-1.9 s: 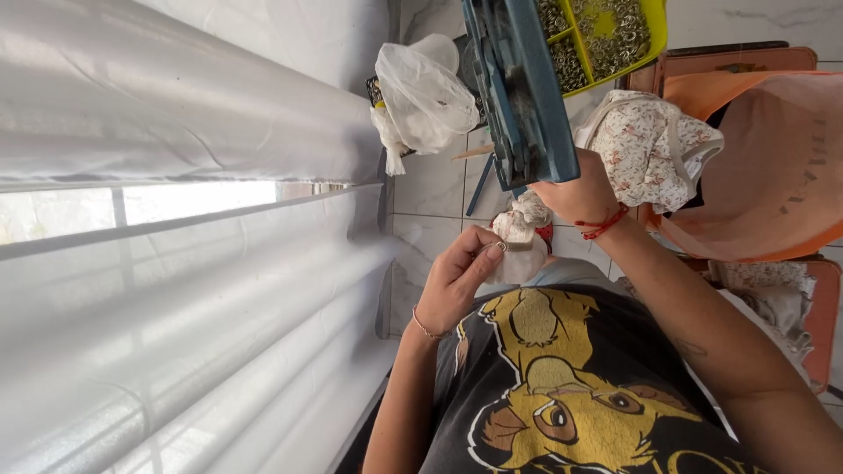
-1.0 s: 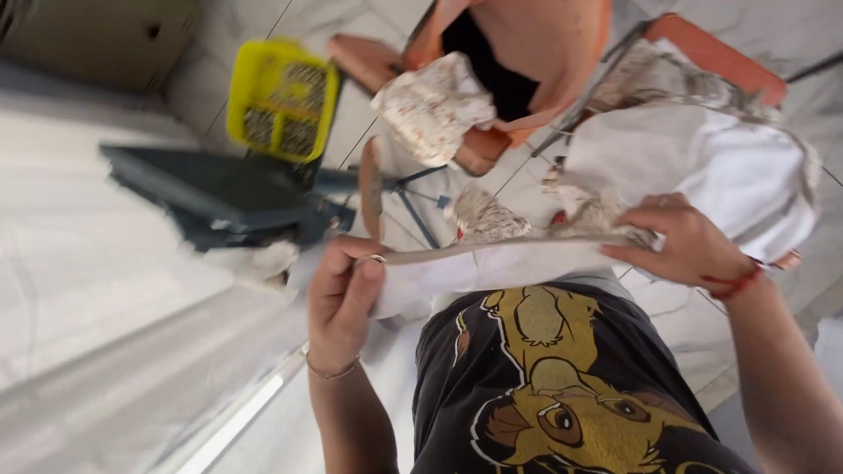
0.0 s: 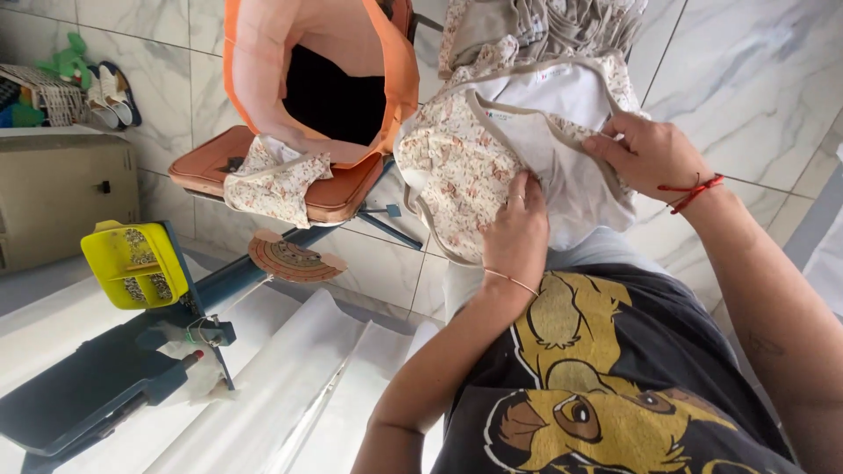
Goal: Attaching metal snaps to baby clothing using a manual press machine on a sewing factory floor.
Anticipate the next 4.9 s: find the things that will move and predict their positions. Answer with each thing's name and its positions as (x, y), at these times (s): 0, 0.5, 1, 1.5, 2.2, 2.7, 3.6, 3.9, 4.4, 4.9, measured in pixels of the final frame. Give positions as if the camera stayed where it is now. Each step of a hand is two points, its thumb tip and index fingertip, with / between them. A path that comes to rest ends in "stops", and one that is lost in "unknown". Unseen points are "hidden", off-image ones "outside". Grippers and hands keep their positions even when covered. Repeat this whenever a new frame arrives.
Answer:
floral baby wrap shirt: (507, 178) (510, 172) (508, 169) (507, 172) (493, 181) (477, 188) (480, 190) (478, 189) (496, 168) (463, 186)
left hand: (539, 218)/(536, 183) (605, 212)/(579, 213) (590, 215)/(581, 197) (411, 200)/(435, 189) (414, 203)/(416, 209) (410, 173)/(428, 164) (427, 157)/(426, 151) (431, 160)/(427, 150) (426, 155)/(421, 157) (420, 162)/(417, 156)
right hand: (590, 142)/(607, 154) (589, 131)/(604, 153) (586, 131)/(601, 149) (599, 128)/(611, 145) (454, 98)/(462, 101) (434, 155)/(438, 146) (433, 153)/(442, 149) (432, 152)/(438, 144) (534, 109)/(534, 111) (471, 161)/(477, 158)

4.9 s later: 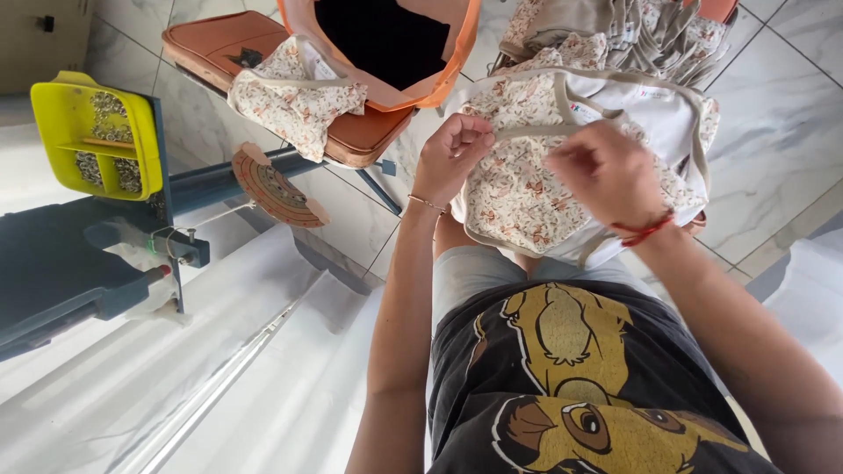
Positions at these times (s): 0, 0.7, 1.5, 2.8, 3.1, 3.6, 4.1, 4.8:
floral baby wrap shirt: (533, 178) (351, 213) (216, 315) (216, 301) (188, 311) (268, 280) (476, 287) (579, 204)
left hand: (497, 136)/(493, 128) (326, 252)/(297, 260) (174, 284)/(188, 292) (178, 274)/(186, 274) (169, 294)/(181, 289) (189, 391)/(164, 381) (342, 311)/(348, 333) (569, 209)/(563, 196)
right hand: (549, 154)/(558, 152) (387, 252)/(383, 234) (171, 269)/(174, 265) (169, 249)/(185, 240) (170, 294)/(168, 291) (328, 183)/(307, 219) (549, 286)/(570, 296) (587, 168)/(617, 158)

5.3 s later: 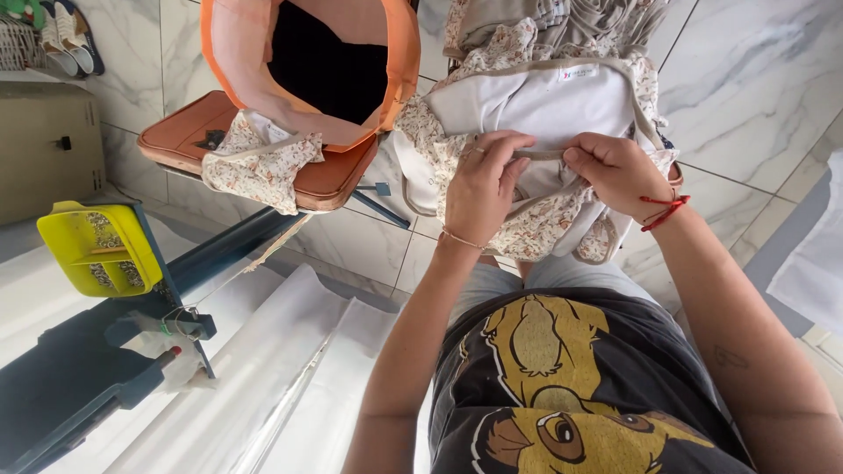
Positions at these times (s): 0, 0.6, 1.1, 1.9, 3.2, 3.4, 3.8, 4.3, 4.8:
floral baby wrap shirt: (540, 211) (542, 203) (548, 189) (436, 156) (521, 207) (522, 210) (522, 210) (524, 192) (524, 192)
small dark-handled pliers: hidden hidden outside outside (565, 131) (564, 132) (562, 138) outside hidden
left hand: (528, 158)/(533, 143) (555, 132)/(543, 134) (554, 137)/(537, 133) (530, 72)/(530, 94) (533, 137)/(530, 132) (533, 143)/(525, 137) (533, 143)/(523, 137) (428, 98)/(438, 94) (454, 139)/(437, 146)
right hand: (573, 153)/(565, 162) (566, 153)/(559, 163) (609, 19)/(604, 24) outside (563, 152)/(588, 153) (562, 153)/(593, 157) (553, 157)/(586, 165) outside outside

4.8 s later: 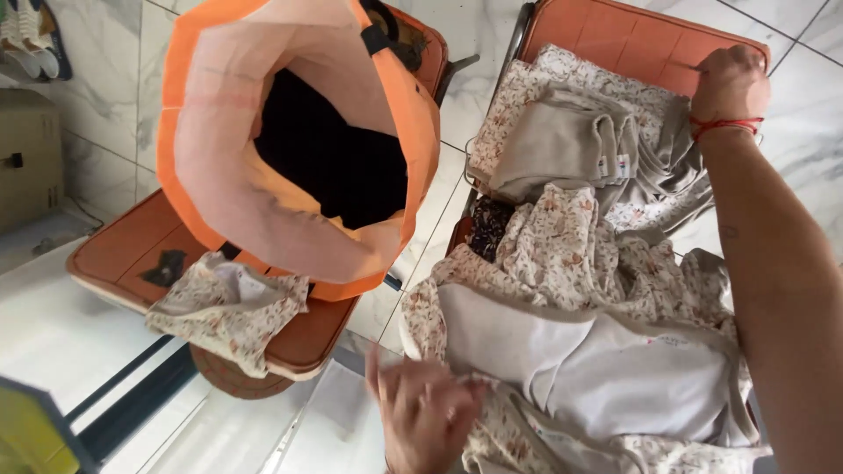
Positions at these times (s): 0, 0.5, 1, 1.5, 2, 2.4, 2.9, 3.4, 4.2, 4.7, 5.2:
floral baby wrap shirt: (553, 448) (557, 450) (518, 380) (518, 380) hidden hidden hidden hidden hidden hidden hidden
small floral baby garment: (230, 309) (230, 309) (206, 302) outside outside outside outside outside outside outside outside
left hand: (481, 384)/(457, 392) outside (258, 353)/(228, 350) outside outside outside outside outside outside outside outside
right hand: (720, 78)/(705, 76) (703, 336)/(677, 307) outside outside outside outside outside (31, 461)/(34, 457) outside outside outside

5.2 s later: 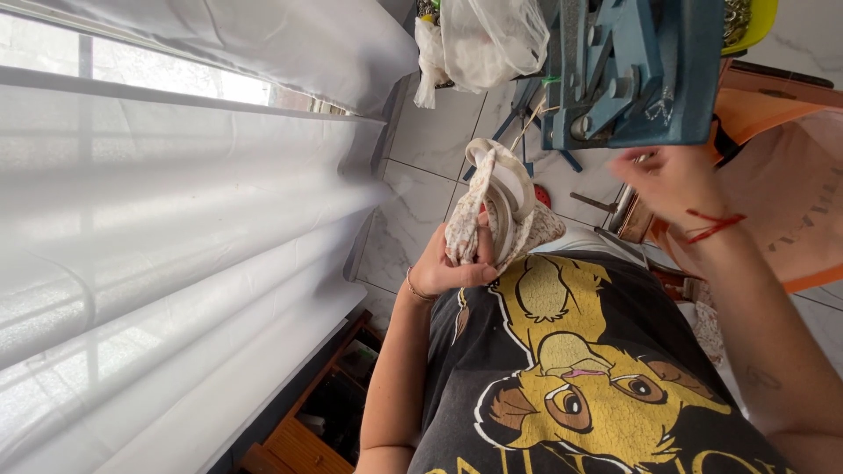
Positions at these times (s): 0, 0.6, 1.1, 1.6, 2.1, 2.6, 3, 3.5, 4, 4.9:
small floral baby garment: (501, 208) (500, 221) (498, 221) (480, 222) (481, 226) (484, 228) (446, 229) (434, 209) (417, 224) (373, 256)
left hand: (497, 276)/(482, 269) (460, 254)/(445, 262) (473, 249)/(464, 251) (470, 239)/(461, 241) (450, 236)/(451, 244) (412, 247)/(422, 254) (389, 245)/(397, 251) (425, 243)/(422, 234) (390, 252)/(384, 249) (347, 269)/(347, 275)
right hand: (609, 166)/(623, 163) (607, 148)/(619, 158) (692, 17)/(704, 3) (680, 21)/(698, 26) (564, 114)/(579, 108) (556, 187)/(548, 188) (471, 201)/(470, 150) (435, 219)/(426, 147) (470, 217)/(472, 206) (406, 251)/(406, 233)

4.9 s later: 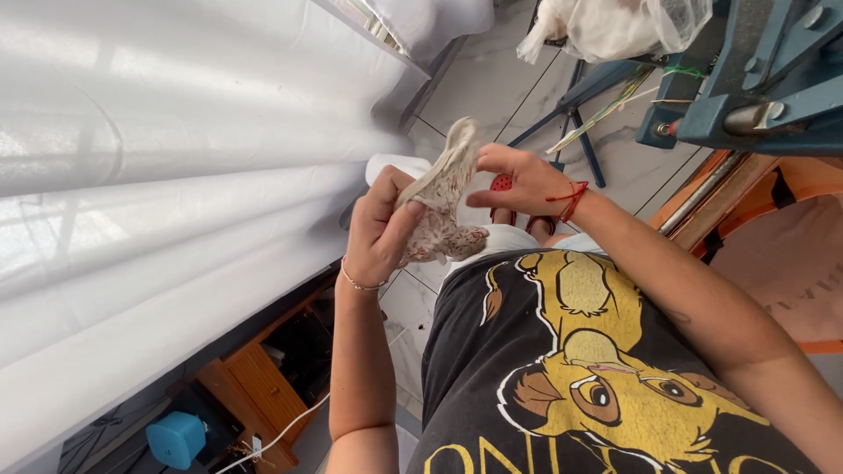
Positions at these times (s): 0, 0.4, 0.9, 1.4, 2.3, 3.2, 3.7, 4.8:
small floral baby garment: (437, 198) (418, 212) (478, 170) (490, 163) (520, 153) (520, 202) (536, 211) (580, 201)
left hand: (420, 201)/(413, 208) (373, 222)/(379, 206) (449, 193)/(443, 192) (482, 194)/(473, 184) (496, 185)/(496, 175) (468, 202)/(488, 190) (481, 214)/(506, 208) (583, 209)/(580, 207)
right hand: (466, 203)/(468, 186) (465, 199)/(468, 189) (505, 153)/(517, 157) (527, 182)/(521, 163) (533, 172)/(523, 178) (578, 217)/(581, 212) (603, 223)/(609, 206) (596, 226)/(607, 196)

